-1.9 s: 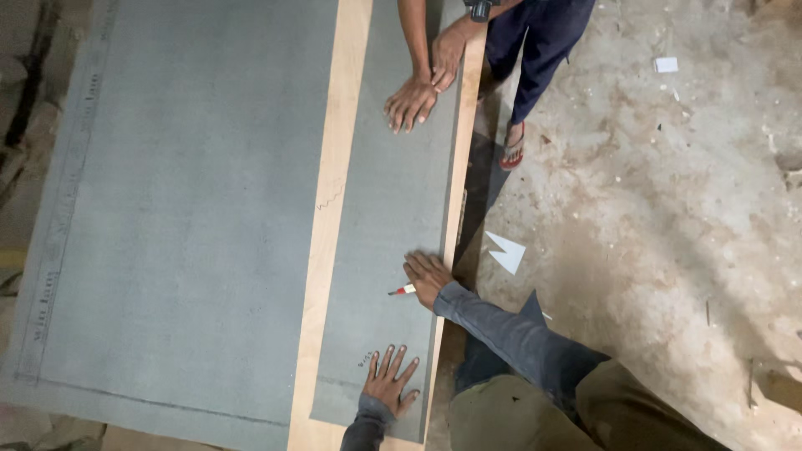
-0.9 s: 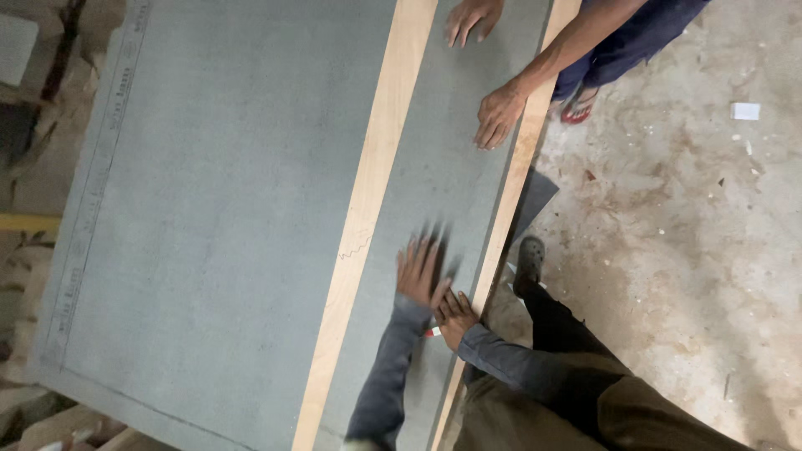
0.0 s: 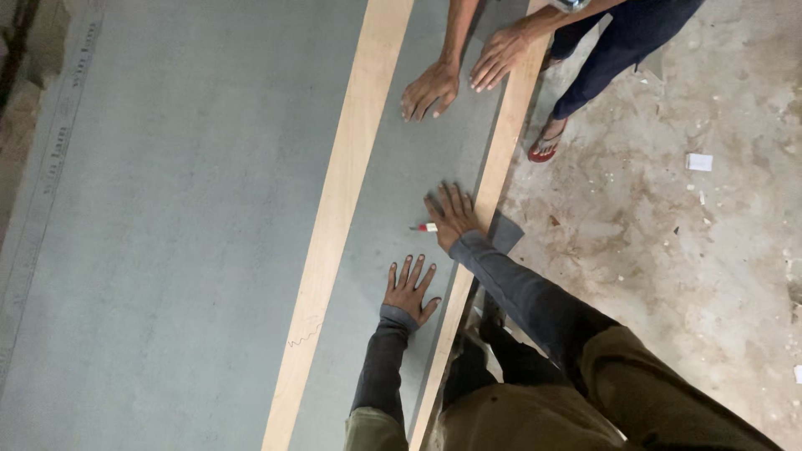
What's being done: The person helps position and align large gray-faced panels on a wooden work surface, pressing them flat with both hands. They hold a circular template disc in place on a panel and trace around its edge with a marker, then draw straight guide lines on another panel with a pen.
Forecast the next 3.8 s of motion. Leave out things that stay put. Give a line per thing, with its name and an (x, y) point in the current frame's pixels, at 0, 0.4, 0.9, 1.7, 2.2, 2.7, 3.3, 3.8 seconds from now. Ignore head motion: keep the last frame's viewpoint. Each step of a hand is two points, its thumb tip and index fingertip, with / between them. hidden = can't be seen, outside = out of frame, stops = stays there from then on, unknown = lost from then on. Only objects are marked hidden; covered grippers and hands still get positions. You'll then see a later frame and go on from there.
red and white utility knife: (429, 227) (426, 221) (427, 220) (425, 223) hidden hidden (472, 152) (492, 145)
left hand: (438, 299)/(433, 265) (436, 297)/(430, 263) (436, 294)/(430, 261) (434, 298)/(428, 264) (435, 212)/(417, 187) (468, 167)/(464, 131) (468, 171)/(453, 133) (450, 113)/(423, 110)
right hand: (443, 224)/(428, 198) (442, 219)/(422, 191) (445, 219)/(423, 190) (443, 222)/(422, 192) (433, 237)/(427, 207) (425, 251)/(422, 238) (481, 145)/(465, 128) (496, 139)/(472, 131)

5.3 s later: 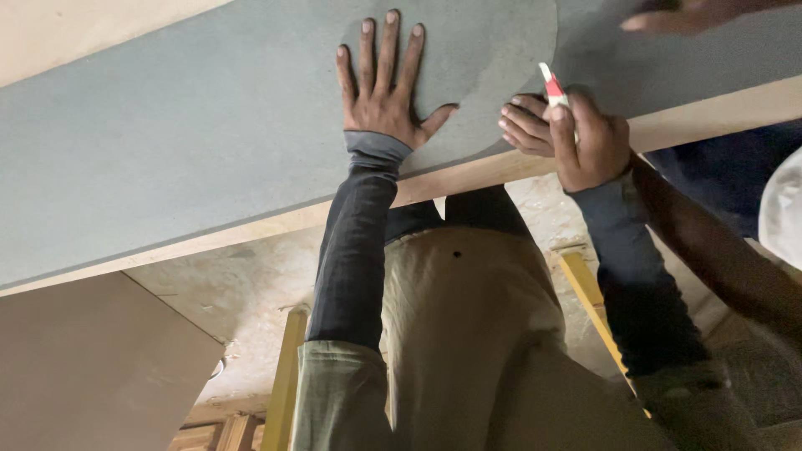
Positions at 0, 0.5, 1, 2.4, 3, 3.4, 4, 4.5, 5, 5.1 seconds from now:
red and white utility knife: (556, 95) hidden hidden hidden hidden hidden outside hidden hidden hidden
left hand: (458, 103)/(416, 27) (459, 108)/(422, 30) (459, 110)/(420, 38) (459, 118)/(422, 46) (527, 37)/outside (524, 44)/(449, 1) (526, 45)/(448, 2) (524, 47)/(451, 6) (523, 53)/(451, 9) (522, 56)/(453, 16)

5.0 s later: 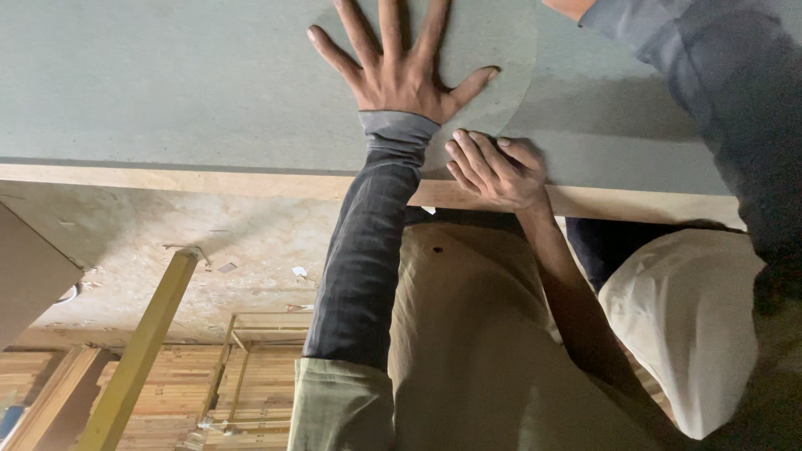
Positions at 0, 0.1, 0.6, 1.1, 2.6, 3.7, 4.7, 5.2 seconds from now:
right hand: (459, 167)/(457, 140) (460, 165)/(456, 138) (462, 166)/(459, 140) (541, 100)/(563, 89) (461, 163)/(458, 135) (468, 159)/(461, 135) (469, 157)/(463, 132) (460, 162)/(458, 136)

